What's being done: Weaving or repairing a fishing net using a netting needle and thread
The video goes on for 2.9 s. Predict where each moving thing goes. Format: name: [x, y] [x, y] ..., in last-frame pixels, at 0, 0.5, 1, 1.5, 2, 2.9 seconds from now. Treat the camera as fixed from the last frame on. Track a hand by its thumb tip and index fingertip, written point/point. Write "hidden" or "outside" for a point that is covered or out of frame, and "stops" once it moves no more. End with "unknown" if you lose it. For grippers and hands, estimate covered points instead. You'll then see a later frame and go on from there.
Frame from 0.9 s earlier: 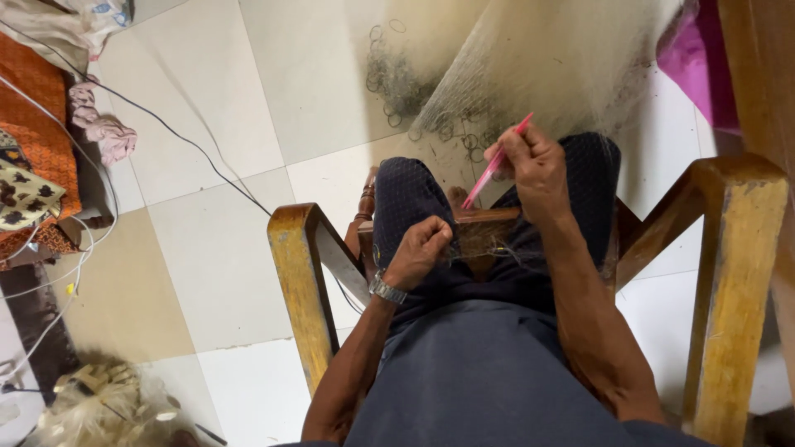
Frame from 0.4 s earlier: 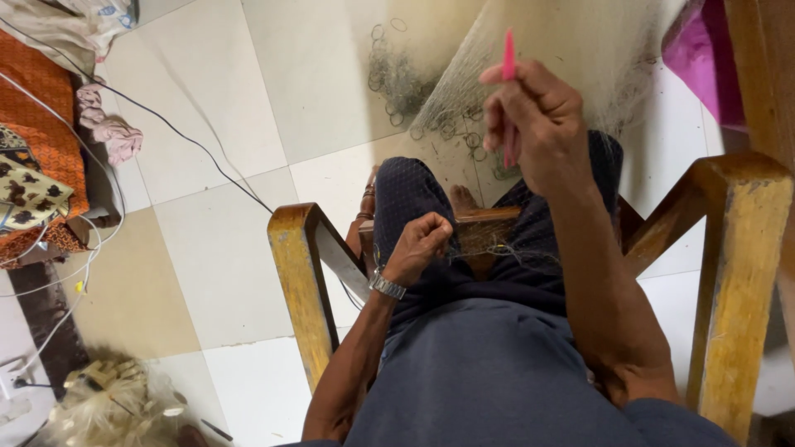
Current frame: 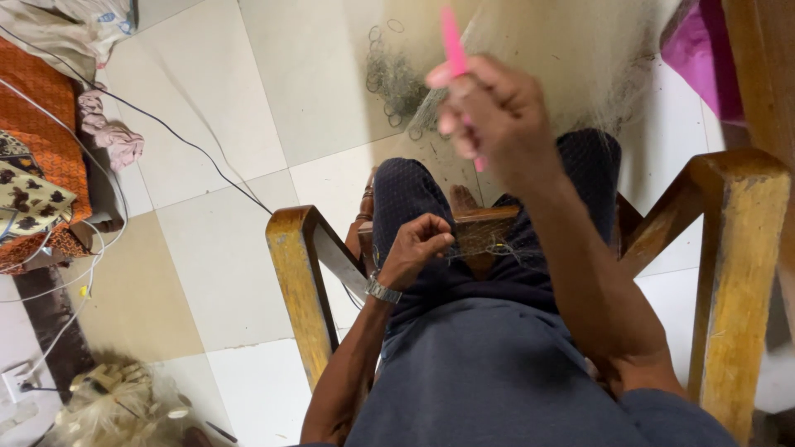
pink netting needle: [463, 87] [278, 189] [440, 182] [460, 211] [442, 226] [403, 235]
translucent fishing net: [487, 245] [471, 257] [467, 246] [461, 239] [456, 237] [474, 243]
left hand: [451, 235]/[448, 235] [442, 251]/[440, 250] [451, 256]/[452, 257] [448, 253]/[449, 257] [440, 254]/[437, 254] [442, 266]/[443, 266]
right hand: [456, 84]/[431, 91] [302, 198]/[287, 200] [452, 182]/[452, 183] [464, 210]/[468, 210] [451, 215]/[441, 216] [404, 233]/[407, 233]

